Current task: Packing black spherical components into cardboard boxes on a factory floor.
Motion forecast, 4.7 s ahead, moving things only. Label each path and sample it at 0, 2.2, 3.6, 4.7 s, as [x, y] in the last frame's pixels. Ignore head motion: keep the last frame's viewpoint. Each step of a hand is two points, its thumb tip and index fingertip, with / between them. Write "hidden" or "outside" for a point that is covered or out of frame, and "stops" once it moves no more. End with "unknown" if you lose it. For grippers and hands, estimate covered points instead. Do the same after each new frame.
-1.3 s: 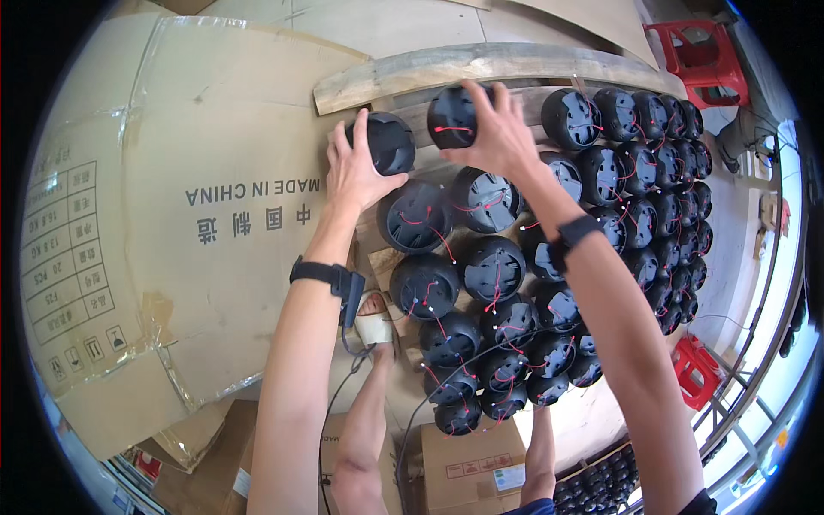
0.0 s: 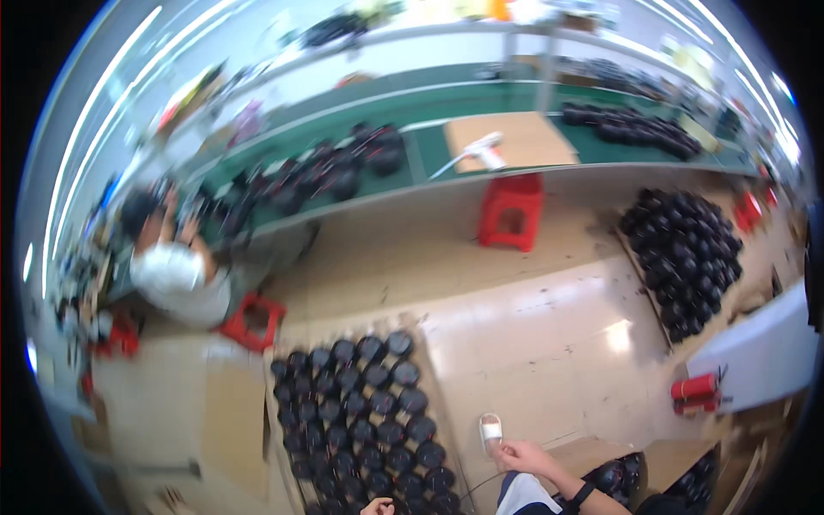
black spherical component with red wires: hidden hidden [367, 439] [303, 494]
left hand: [392, 507]/[390, 499] [627, 378]/[621, 380] outside outside
right hand: [498, 455]/[500, 453] [578, 142]/[561, 108] [387, 448]/[358, 417] [317, 493]/[296, 492]

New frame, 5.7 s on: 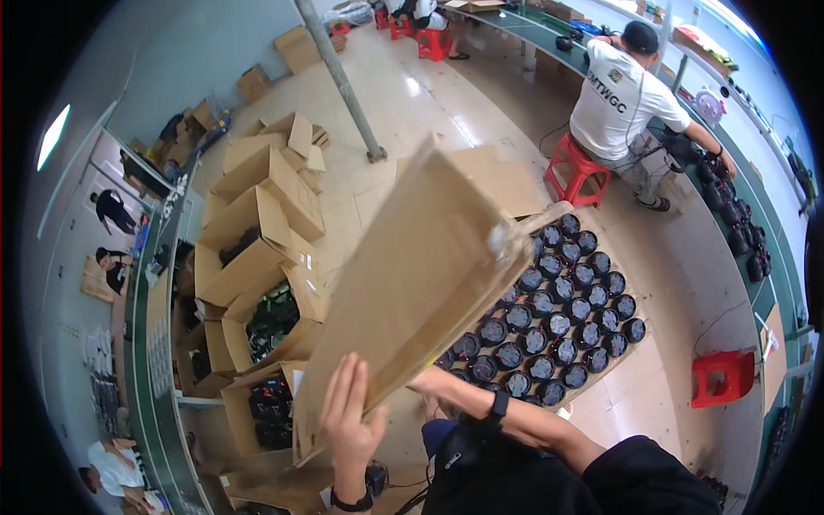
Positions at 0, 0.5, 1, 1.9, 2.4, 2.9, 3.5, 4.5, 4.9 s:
flattened cardboard box: [412, 283] [443, 254] [396, 224] [344, 211] [427, 206] [493, 265] [460, 211] [433, 249] [514, 321]
left hand: [372, 402]/[359, 368] [397, 397]/[380, 349] [321, 356]/[310, 329] [193, 286]/[172, 276] [427, 367]/[444, 341] [306, 391]/[299, 380] [308, 366]/[321, 359] [279, 343]/[293, 340] [381, 373]/[389, 375]
right hand: [374, 386]/[355, 358] [406, 396]/[387, 295] [377, 345]/[363, 302] [496, 239]/[482, 232] [449, 378]/[402, 322] [552, 322]/[534, 270] [613, 271]/[598, 229] [564, 309]/[566, 298] [593, 356]/[592, 354]

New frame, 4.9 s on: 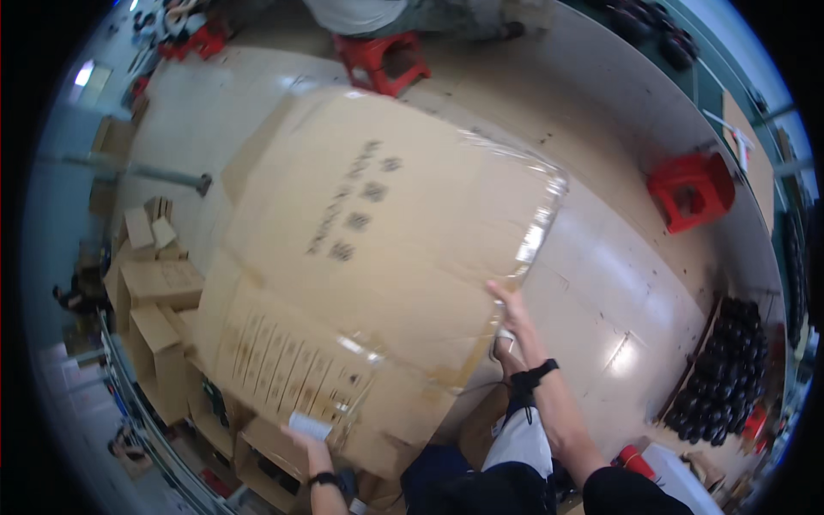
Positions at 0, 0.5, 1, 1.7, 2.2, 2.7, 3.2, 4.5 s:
flattened cardboard box: [373, 277] [418, 281] [382, 331] [398, 279] [403, 299] [403, 300] [401, 298] [395, 295]
left hand: [279, 409]/[295, 399] [338, 399]/[358, 396] [317, 453]/[337, 454] [346, 377]/[350, 376] [356, 378]/[346, 382] [360, 378]/[353, 383] [370, 377]/[357, 377] [411, 356]/[412, 342]
right hand: [488, 280]/[490, 271] [550, 289]/[555, 275] [462, 330]/[466, 315] [474, 287]/[475, 285] [485, 294]/[485, 294] [492, 294]/[495, 297] [490, 297]/[493, 299] [449, 322]/[454, 309]

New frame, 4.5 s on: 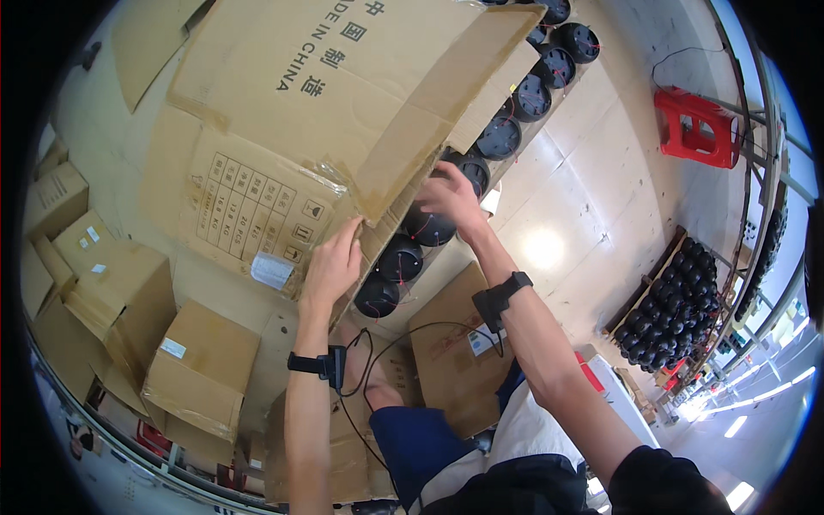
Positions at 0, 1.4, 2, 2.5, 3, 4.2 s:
flattened cardboard box: [328, 135] [321, 105] [296, 106] stops
left hand: [359, 244]/[360, 218] [295, 222]/[296, 203] [331, 321]/[332, 308] [249, 397]/[247, 383] [234, 379]/[238, 374] [230, 260]/[220, 261]
right hand: [428, 184]/[432, 164] [415, 173]/[415, 170] [508, 201]/[498, 202] [600, 270]/[591, 271] [477, 413]/[471, 408] [436, 450]/[433, 445]

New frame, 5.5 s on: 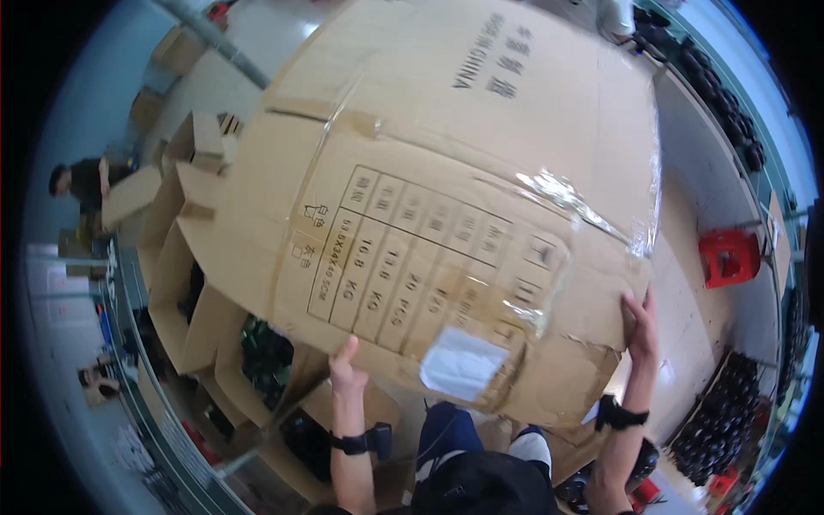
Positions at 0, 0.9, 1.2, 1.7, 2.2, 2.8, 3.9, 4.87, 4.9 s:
flattened cardboard box: [451, 212] [324, 319] [328, 316] hidden hidden hidden hidden hidden hidden
left hand: [357, 339]/[358, 310] [327, 395]/[330, 388] [339, 388]/[327, 380] [451, 298]/[451, 282] [665, 281]/[665, 274] [745, 303]/[745, 299] [790, 339]/[798, 325] [796, 316]/[802, 305] [795, 317]/[801, 305]
right hand: [628, 298]/[644, 270] [287, 360]/[287, 352] [416, 377]/[409, 370] [637, 393]/[631, 402] [657, 399]/[652, 395] [734, 375]/[734, 377] [787, 349]/[790, 345] [796, 328]/[804, 318] [795, 328]/[803, 316]

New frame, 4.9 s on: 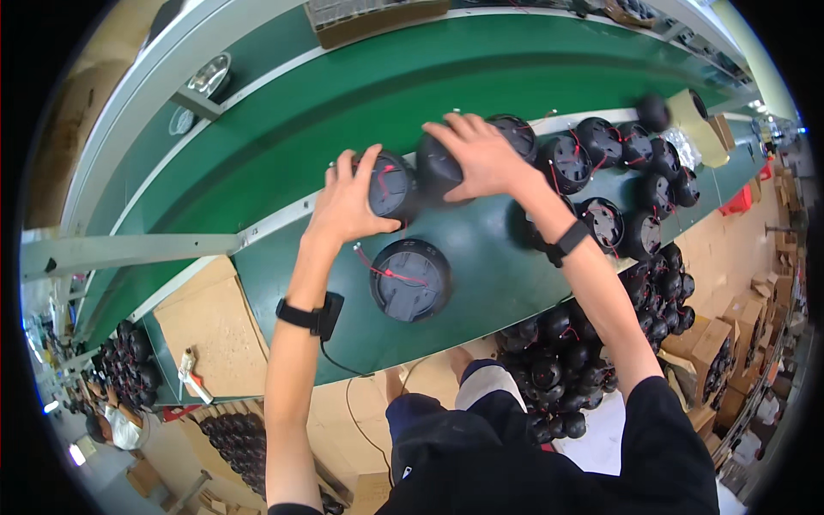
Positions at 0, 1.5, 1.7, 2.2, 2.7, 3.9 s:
black spherical component with red wires: [382, 184] [353, 211] [318, 234] [254, 276] hidden [272, 260]
black spherical component with red wires: [404, 202] [387, 213] [351, 231] [290, 271] [324, 258] [324, 258]
black spherical component with red wires: [445, 162] [444, 166] [444, 166] [444, 166] [452, 166] [508, 142]
black spherical component with red wires: [529, 221] [520, 133] [541, 148] [519, 183] [521, 195] hidden
left hand: [386, 223]/[372, 144] [367, 237]/[356, 164] [336, 263]/[319, 188] [265, 300]/[244, 230] [421, 181]/[427, 131] [522, 127]/[513, 130]
right hand: [455, 187]/[435, 116] [515, 164]/[535, 97] [514, 190]/[533, 150] [512, 214]/[521, 196] [529, 202]/[525, 163] [552, 146]/[539, 149]

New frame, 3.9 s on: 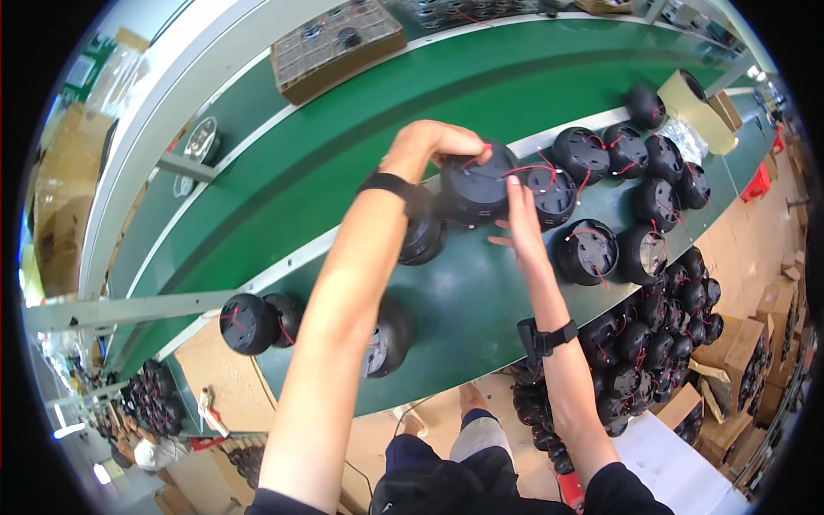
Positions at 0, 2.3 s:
black spherical component with red wires: [479, 179] outside
left hand: [483, 163]/[475, 167] outside
right hand: [514, 179]/[511, 181] [277, 484]/[279, 473]

